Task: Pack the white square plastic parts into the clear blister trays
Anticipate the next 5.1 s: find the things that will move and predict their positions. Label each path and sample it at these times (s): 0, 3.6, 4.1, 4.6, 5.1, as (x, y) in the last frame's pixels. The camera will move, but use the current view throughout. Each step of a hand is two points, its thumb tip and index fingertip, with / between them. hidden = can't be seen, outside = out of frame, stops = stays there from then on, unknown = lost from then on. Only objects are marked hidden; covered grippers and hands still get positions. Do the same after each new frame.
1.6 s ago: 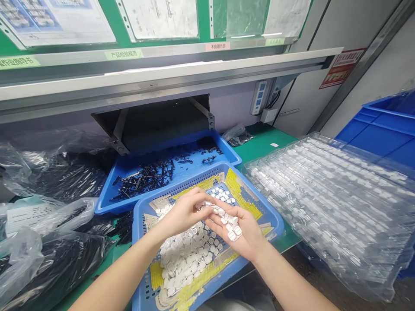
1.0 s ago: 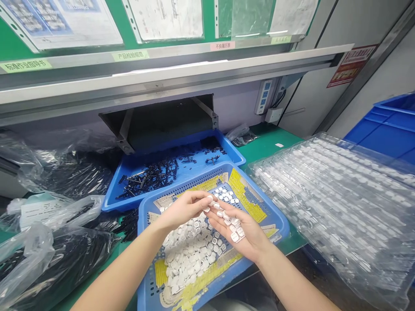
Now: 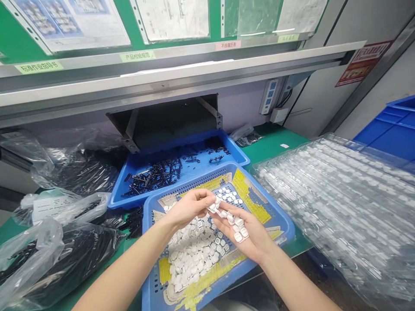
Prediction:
handful of white square plastic parts: hidden hidden (209, 232) (206, 225) (215, 223)
right hand: (227, 209)/(218, 201) (358, 202)/(330, 196) (210, 238)/(209, 235) (208, 210)/(203, 214) (219, 208)/(211, 207)

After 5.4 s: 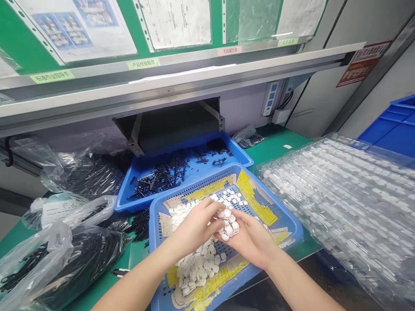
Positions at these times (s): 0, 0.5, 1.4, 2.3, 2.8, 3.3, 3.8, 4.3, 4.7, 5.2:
handful of white square plastic parts: (228, 225) (228, 224) (240, 221) (243, 228) (251, 221) (249, 222) (250, 221) (247, 220) (259, 215) (255, 215)
left hand: (222, 220)/(228, 213) (227, 221)/(231, 220) (233, 227)/(234, 220) (230, 216)/(233, 213) (218, 245)/(219, 233) (225, 252)/(223, 242) (232, 249)/(230, 247) (236, 207)/(228, 208) (241, 234)/(238, 223) (228, 207)/(226, 213)
right hand: (229, 209)/(221, 208) (228, 207)/(224, 213) (245, 200)/(225, 195) (248, 200)/(226, 198) (258, 201)/(242, 194) (256, 203)/(244, 196) (256, 203)/(246, 197) (254, 203)/(244, 194) (264, 203)/(260, 192) (261, 200)/(256, 193)

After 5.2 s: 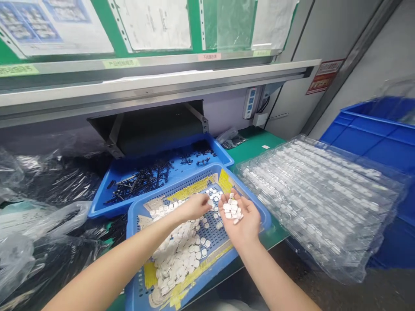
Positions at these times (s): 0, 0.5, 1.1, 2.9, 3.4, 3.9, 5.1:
handful of white square plastic parts: (232, 210) (238, 212) (241, 211) hidden hidden hidden hidden
handful of white square plastic parts: hidden hidden hidden hidden hidden (192, 233) (195, 208)
left hand: (209, 205)/(207, 211) (220, 217)/(221, 217) (210, 221)/(214, 220) unknown
right hand: (238, 197)/(233, 190) (247, 201)/(242, 193) (249, 200)/(243, 192) (276, 155)/(273, 155) (243, 178)/(240, 179) (184, 221)/(187, 224) (198, 209)/(192, 199)

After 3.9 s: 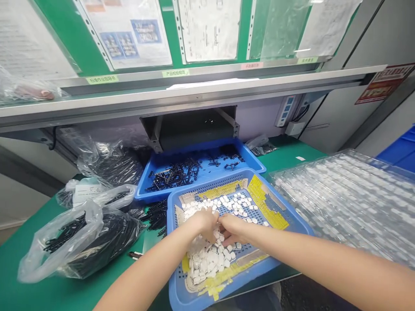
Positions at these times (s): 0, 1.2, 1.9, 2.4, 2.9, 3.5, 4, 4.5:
handful of white square plastic parts: (218, 233) (227, 209) (234, 212) (223, 206) (223, 206) (221, 205) (223, 204) (228, 207)
left hand: (213, 245)/(217, 220) (214, 191)/(213, 189) (215, 192)/(216, 191) (217, 197)/(221, 196) (221, 202)/(225, 198) (222, 196)/(224, 199) (222, 197)/(220, 200) (226, 199)/(225, 203)
right hand: (211, 220)/(214, 224) (231, 210)/(225, 199) (233, 204)/(227, 201) (230, 201)/(230, 208) (236, 198)/(236, 201) (224, 205)/(223, 205) (231, 201)/(229, 206) (223, 207)/(225, 213)

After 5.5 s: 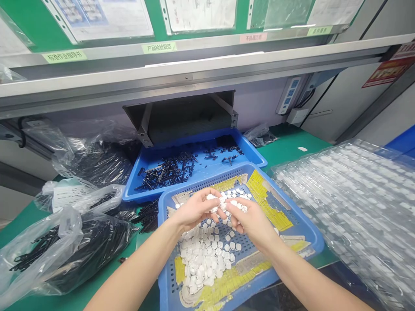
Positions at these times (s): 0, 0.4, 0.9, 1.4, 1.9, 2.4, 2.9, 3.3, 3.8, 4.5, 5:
handful of white square plastic parts: (228, 206) (229, 208) (238, 218) (240, 207) (244, 206) (242, 204) (241, 204) (240, 205) (236, 208) stops
left hand: (224, 200)/(222, 199) (223, 204)/(220, 199) (225, 203)/(228, 204) (229, 212)/(232, 206) (245, 235)/(250, 214) (237, 216)/(242, 207) (222, 194)/(222, 192) (223, 194)/(223, 191) (223, 195)/(225, 193) (226, 198)/(229, 191) (229, 214)/(229, 206)
right hand: (226, 203)/(223, 204) (230, 199)/(233, 203) (231, 201)/(225, 203) (247, 193)/(232, 186) (253, 190)/(238, 179) (252, 191)/(237, 179) (249, 190)/(236, 181) (244, 191)/(233, 182) (239, 195)/(229, 185) (239, 197)/(229, 185) (243, 193)/(230, 183)

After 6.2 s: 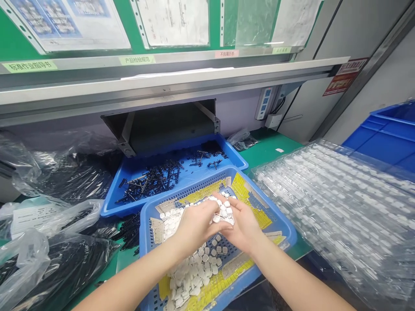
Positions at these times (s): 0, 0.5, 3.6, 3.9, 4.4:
few white square plastic parts: hidden hidden (206, 194) (216, 205) (218, 210)
left hand: (229, 223)/(217, 217) (235, 219)/(225, 208) (212, 187)/(207, 195) (214, 194)/(218, 200) (209, 189)/(219, 192)
right hand: (225, 198)/(214, 191) (229, 197)/(226, 202) (294, 179)/(293, 180) (223, 194)/(215, 198) (224, 200)/(217, 201)

